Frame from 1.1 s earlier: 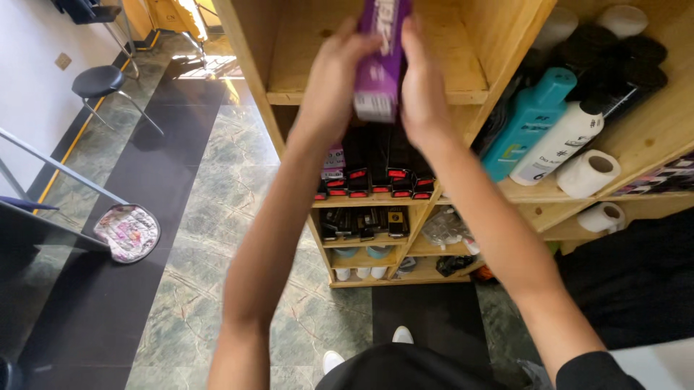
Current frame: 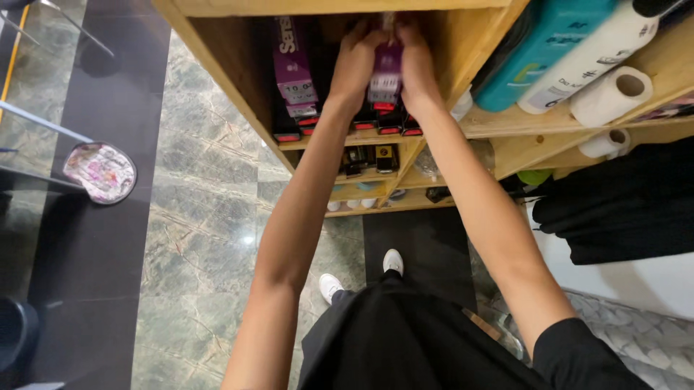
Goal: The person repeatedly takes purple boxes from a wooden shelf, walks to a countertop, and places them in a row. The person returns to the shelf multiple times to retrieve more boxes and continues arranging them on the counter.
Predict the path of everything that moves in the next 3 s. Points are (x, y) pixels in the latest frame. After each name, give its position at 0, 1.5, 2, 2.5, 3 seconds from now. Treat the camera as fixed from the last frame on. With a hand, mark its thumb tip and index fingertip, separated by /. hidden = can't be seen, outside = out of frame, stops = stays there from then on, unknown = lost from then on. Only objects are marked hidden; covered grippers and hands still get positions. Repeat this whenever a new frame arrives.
black cloth: hidden hidden (429, 198) (443, 178) (349, 174)
left hand: (385, 33)/(394, 17) (374, 197)/(387, 166) (421, 191)/(438, 152) (404, 210)/(425, 130) (308, 184)/(322, 157)
right hand: (402, 29)/(390, 21) (439, 311)/(433, 313) (455, 228)/(451, 223) (476, 235)/(468, 224) (397, 160)/(388, 156)

